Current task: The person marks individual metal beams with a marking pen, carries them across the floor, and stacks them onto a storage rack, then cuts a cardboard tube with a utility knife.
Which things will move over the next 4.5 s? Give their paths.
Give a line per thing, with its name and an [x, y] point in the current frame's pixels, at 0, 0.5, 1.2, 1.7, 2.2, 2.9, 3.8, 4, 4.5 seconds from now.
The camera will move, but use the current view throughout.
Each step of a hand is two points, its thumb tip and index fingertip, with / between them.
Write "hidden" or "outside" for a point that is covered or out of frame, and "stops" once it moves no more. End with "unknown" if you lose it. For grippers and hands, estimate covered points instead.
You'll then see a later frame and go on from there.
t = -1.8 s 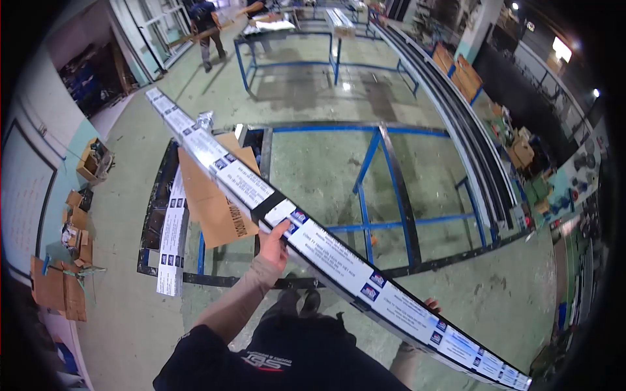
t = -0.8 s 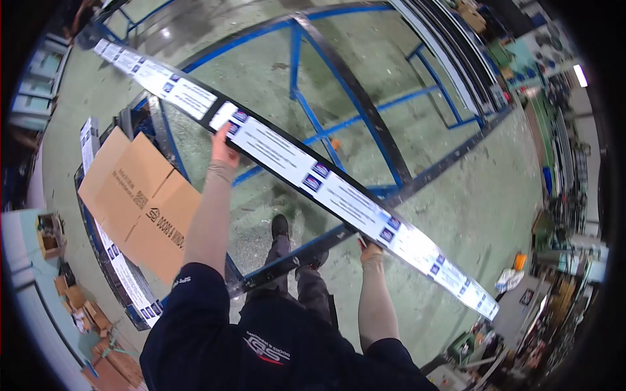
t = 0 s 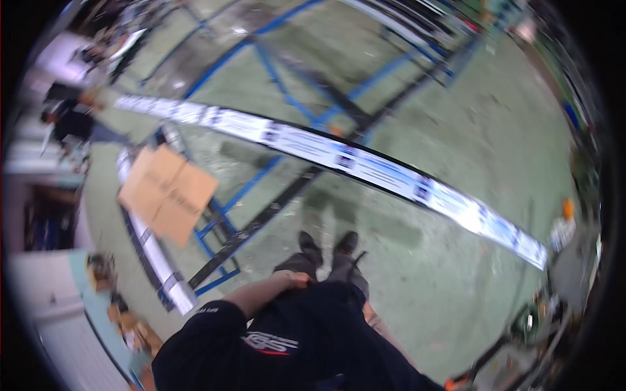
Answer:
blue marker pen: hidden hidden [346, 276] [376, 194] [378, 166] [378, 166] [384, 161] [388, 163] [421, 179]
left hand: [306, 288]/[314, 287] [295, 285]/[294, 283] [297, 265]/[309, 269] [243, 245]/[247, 248] [240, 278]/[244, 288] [234, 278]/[241, 288] [233, 280]/[238, 290] [233, 279]/[237, 289] [236, 275]/[238, 285]
right hand: [346, 296]/[348, 289] [323, 285]/[324, 282] [332, 280]/[333, 267] [383, 185]/[375, 188] [362, 159]/[368, 161] [374, 159]/[377, 158] [366, 164]/[376, 165] [374, 164]/[382, 166] [406, 173]/[414, 178]

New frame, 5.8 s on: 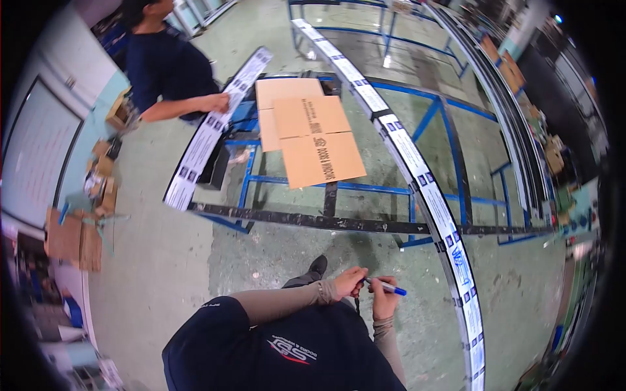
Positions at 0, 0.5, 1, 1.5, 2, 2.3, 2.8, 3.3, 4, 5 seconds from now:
short metal beam with white printed film: [213, 127] [213, 127] [213, 127] [213, 127] [213, 127] [213, 127] [213, 116] [215, 117] [218, 115] [228, 117]
blue marker pen: [387, 287] [335, 260] [221, 210] [217, 196] [222, 153] [235, 147] [229, 124] [220, 141] [243, 138] [214, 118]
small blue marker cap: hidden [245, 253] [211, 218] [187, 189] [170, 166] [166, 154] hidden hidden hidden hidden
left hand: [366, 269]/[363, 279] [239, 248]/[242, 243] [151, 162]/[139, 160] [191, 156]/[190, 151] [176, 157]/[173, 160] [177, 144]/[168, 146] [199, 184]/[188, 179] [189, 190]/[189, 189] [194, 188]/[181, 177] [198, 264]/[195, 273]
right hand: [375, 280]/[377, 280] [322, 257]/[323, 255] [212, 212]/[216, 210] [209, 198]/[213, 197] [213, 153]/[217, 154] [226, 146]/[230, 148] [219, 127]/[222, 128] [209, 141]/[212, 143] [234, 137]/[236, 139] [210, 125]/[213, 123]

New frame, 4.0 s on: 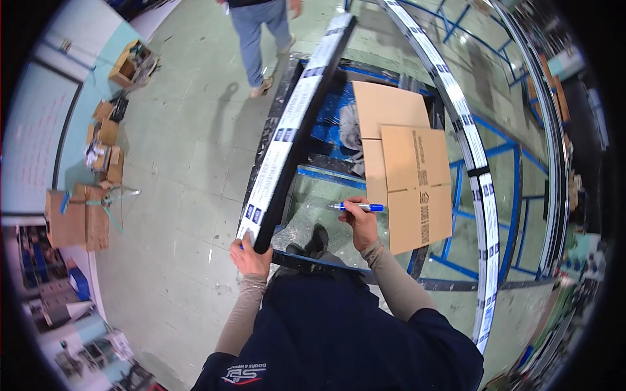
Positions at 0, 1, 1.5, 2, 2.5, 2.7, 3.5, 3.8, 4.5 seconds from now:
blue marker pen: [360, 207] [296, 140] [306, 128] [322, 93] [293, 245] [271, 264] [303, 142] [306, 120] [197, 106]
small blue marker cap: hidden hidden hidden hidden [262, 257] [242, 277] hidden hidden [191, 114]
left hand: [268, 248]/[248, 233] [260, 306]/[255, 311] [259, 296]/[254, 301] [254, 302]/[250, 303] [255, 246]/[263, 255] [233, 267]/[244, 274] [197, 306]/[194, 306] [177, 261]/[174, 262] [189, 109]/[193, 114]
right hand: [347, 203]/[347, 203] [289, 151]/[292, 147] [299, 136]/[302, 133] [309, 98]/[314, 97] [276, 255]/[276, 250] [253, 273]/[254, 268] [287, 136]/[297, 135] [292, 117]/[303, 119] [187, 104]/[192, 107]

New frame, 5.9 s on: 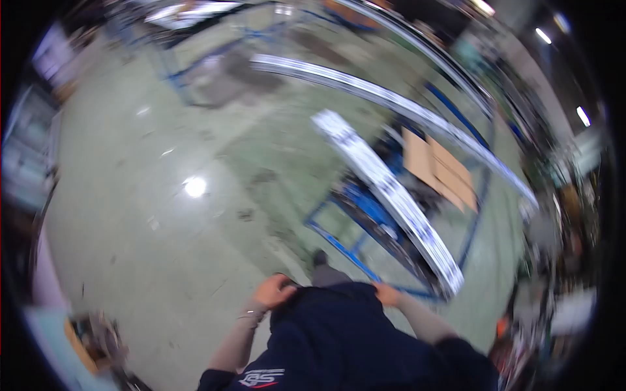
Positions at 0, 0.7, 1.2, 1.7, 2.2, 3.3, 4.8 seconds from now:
short metal beam with white printed film: [386, 188] [386, 188] [385, 213] [416, 239] [471, 242] [461, 147] [469, 139]
left hand: [293, 289]/[287, 281] [367, 262]/[361, 252] [430, 248]/[418, 250] [449, 251]/[449, 248] [510, 251]/[503, 246] [490, 145]/[485, 148] [474, 131]/[466, 130]
right hand: [366, 294]/[363, 290] [432, 277]/[442, 270] [450, 276]/[460, 254] [489, 289]/[494, 268] [516, 278]/[520, 262] [509, 170]/[508, 156] [505, 161]/[504, 150]

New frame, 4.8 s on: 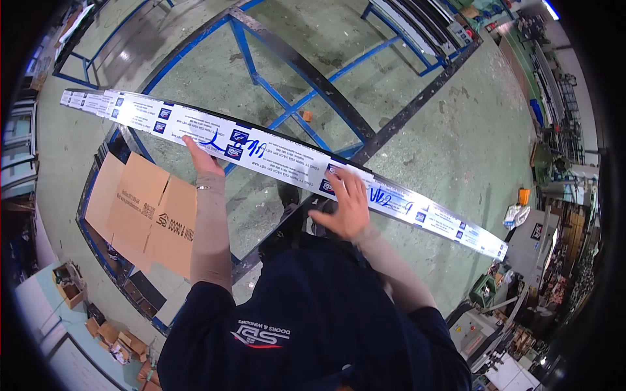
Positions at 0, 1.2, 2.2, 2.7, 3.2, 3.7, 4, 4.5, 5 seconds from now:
short metal beam with white printed film: [220, 137] [262, 149] stops
blue marker pen: hidden hidden [387, 273] [416, 223] [394, 218] [451, 230] [456, 231] [462, 234] [479, 241]
left hand: [182, 137]/[195, 126] [282, 156]/[273, 152] [369, 265]/[376, 268] [327, 246]/[323, 246] [322, 249]/[317, 250] [363, 254]/[357, 256] [371, 254]/[366, 255] [387, 253]/[380, 253] [389, 254]/[381, 254]
right hand: [319, 213]/[330, 178] [365, 282]/[364, 280] [370, 274]/[375, 265] [405, 213]/[404, 212] [388, 214]/[391, 212] [445, 225]/[445, 226] [449, 225]/[451, 224] [456, 230]/[457, 231] [473, 236]/[473, 238]

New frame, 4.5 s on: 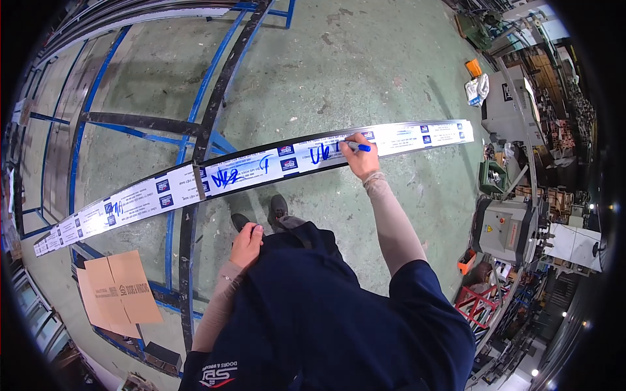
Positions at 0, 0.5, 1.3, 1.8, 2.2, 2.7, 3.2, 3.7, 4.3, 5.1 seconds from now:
blue marker pen: [358, 147] [404, 138] [102, 190] [95, 204] [97, 203] [71, 226] [68, 218] [61, 225] [120, 291] [211, 371]
small blue marker cap: hidden hidden [166, 261] [167, 271] [159, 285] hidden hidden hidden [151, 310] [232, 368]
left hand: [260, 227]/[260, 229] [263, 226]/[263, 229] [165, 259]/[170, 257] [165, 267]/[170, 267] [157, 280]/[161, 282] [236, 322]/[244, 319] [235, 317]/[242, 314] [236, 315]/[243, 311] [151, 312]/[153, 306] [234, 370]/[234, 365]
right hand: [344, 148]/[349, 148] [389, 137]/[393, 140] [100, 203]/[100, 198] [96, 216]/[97, 209] [99, 213]/[100, 208] [77, 232]/[77, 231] [71, 225]/[71, 224] [64, 234]/[64, 231] [127, 304]/[128, 300] [220, 379]/[220, 373]

